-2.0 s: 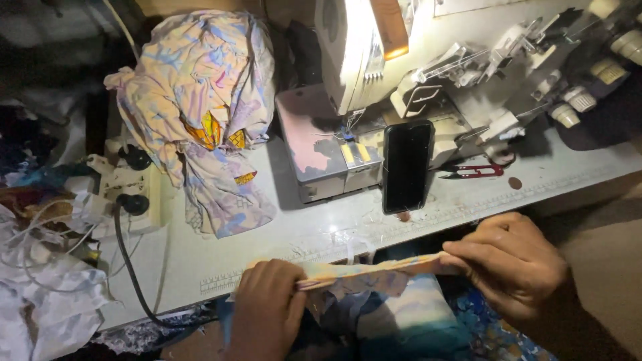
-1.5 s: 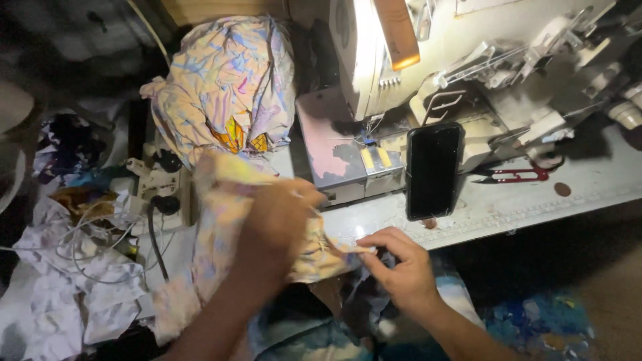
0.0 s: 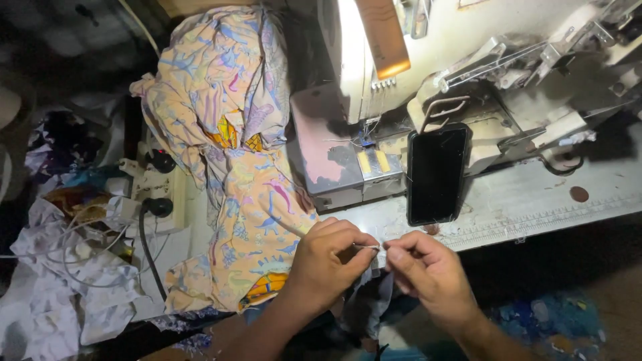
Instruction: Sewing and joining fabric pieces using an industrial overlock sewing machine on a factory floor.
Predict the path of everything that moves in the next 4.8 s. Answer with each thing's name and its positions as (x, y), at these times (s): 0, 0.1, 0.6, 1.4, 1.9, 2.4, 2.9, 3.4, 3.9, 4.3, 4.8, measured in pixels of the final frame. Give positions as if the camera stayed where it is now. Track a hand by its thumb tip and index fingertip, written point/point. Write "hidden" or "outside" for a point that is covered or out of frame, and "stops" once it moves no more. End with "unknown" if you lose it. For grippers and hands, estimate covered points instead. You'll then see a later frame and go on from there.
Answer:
peach patterned small shirt with orange print: (251, 231) (247, 233) (242, 233) (258, 237) (255, 238) (255, 236) (255, 234) (255, 237) (291, 223) (324, 198) (310, 192)
left hand: (373, 248)/(374, 247) (368, 248)/(373, 244) (343, 259)/(344, 254) (355, 300)/(334, 300) (300, 283)/(296, 293) (316, 298)/(308, 276) (316, 299)/(308, 278) (313, 305)/(306, 287) (292, 159)/(294, 174) (342, 136)/(332, 143) (327, 124)/(319, 130)
right hand: (395, 255)/(391, 259) (430, 239)/(431, 231) (372, 264)/(375, 246) (356, 289)/(357, 291) (358, 274)/(355, 283) (350, 304)/(341, 289) (348, 293)/(338, 274) (351, 291)/(345, 275) (346, 211)/(333, 222) (376, 188)/(373, 222) (381, 198)/(374, 207)

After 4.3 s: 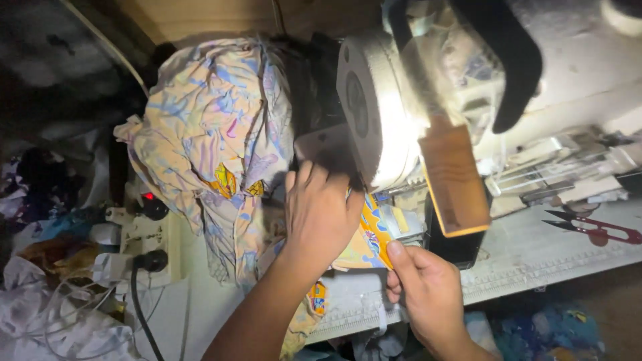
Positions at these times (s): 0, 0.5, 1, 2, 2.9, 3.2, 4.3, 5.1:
peach patterned small shirt with orange print: (336, 256) (322, 252) (283, 255) (271, 303) (274, 307) (280, 292) (321, 249) (316, 246)
left hand: (354, 188)/(342, 193) (338, 178)/(329, 183) (344, 297)/(343, 294) outside outside (310, 355)/(321, 341) (350, 168)/(357, 142) (343, 172)/(335, 129)
right hand: (392, 244)/(390, 281) (398, 255)/(389, 263) (378, 296)/(380, 281) outside/(356, 345) outside/(379, 344) (386, 347)/(372, 323) (395, 249)/(384, 273) (386, 233)/(372, 268)

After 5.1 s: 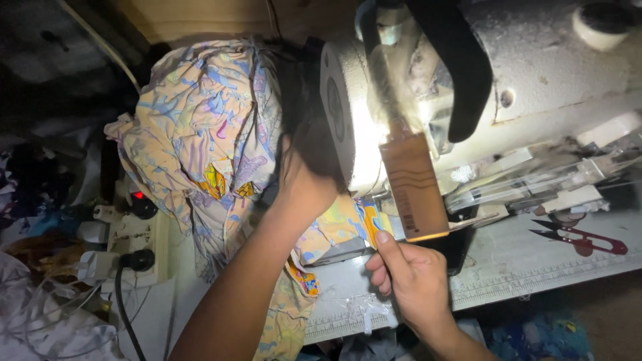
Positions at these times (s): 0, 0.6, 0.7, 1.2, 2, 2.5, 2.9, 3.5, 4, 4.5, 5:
peach patterned small shirt with orange print: (311, 246) (289, 256) (287, 270) (282, 273) (296, 267) (285, 226) (277, 217) (313, 253) (306, 238) (305, 244) (269, 221)
left hand: (340, 172)/(334, 130) (343, 191)/(336, 193) (345, 210)/(340, 214) (334, 202)/(332, 190) (281, 278)/(279, 261) (368, 256)/(371, 248) (370, 256)/(371, 247) (356, 237)/(342, 226) (337, 198)/(310, 200) (339, 212)/(343, 204) (360, 259)/(347, 259)
right hand: (381, 235)/(366, 269) (404, 251)/(390, 234) (392, 242)/(375, 211) (369, 229)/(370, 232) (364, 292)/(362, 308) (367, 291)/(370, 312) (364, 288)/(366, 308) (365, 286)/(364, 294) (366, 253)/(364, 261) (368, 247)/(363, 247) (374, 288)/(371, 303)

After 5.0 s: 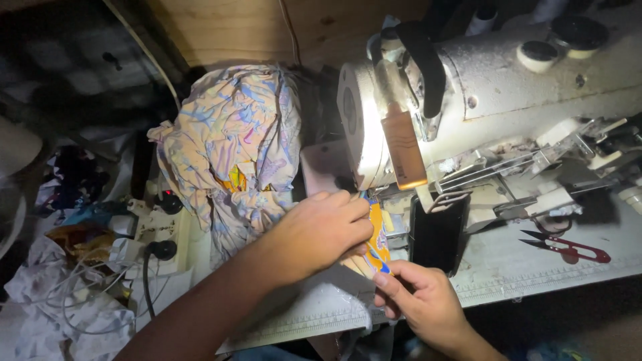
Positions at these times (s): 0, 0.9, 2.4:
peach patterned small shirt with orange print: (286, 211) (280, 211) (303, 217)
left hand: (364, 244)/(353, 243) (370, 241)/(353, 241) (388, 241)/(380, 240)
right hand: (376, 275)/(373, 290) (370, 264)/(366, 259) (386, 249)/(377, 239)

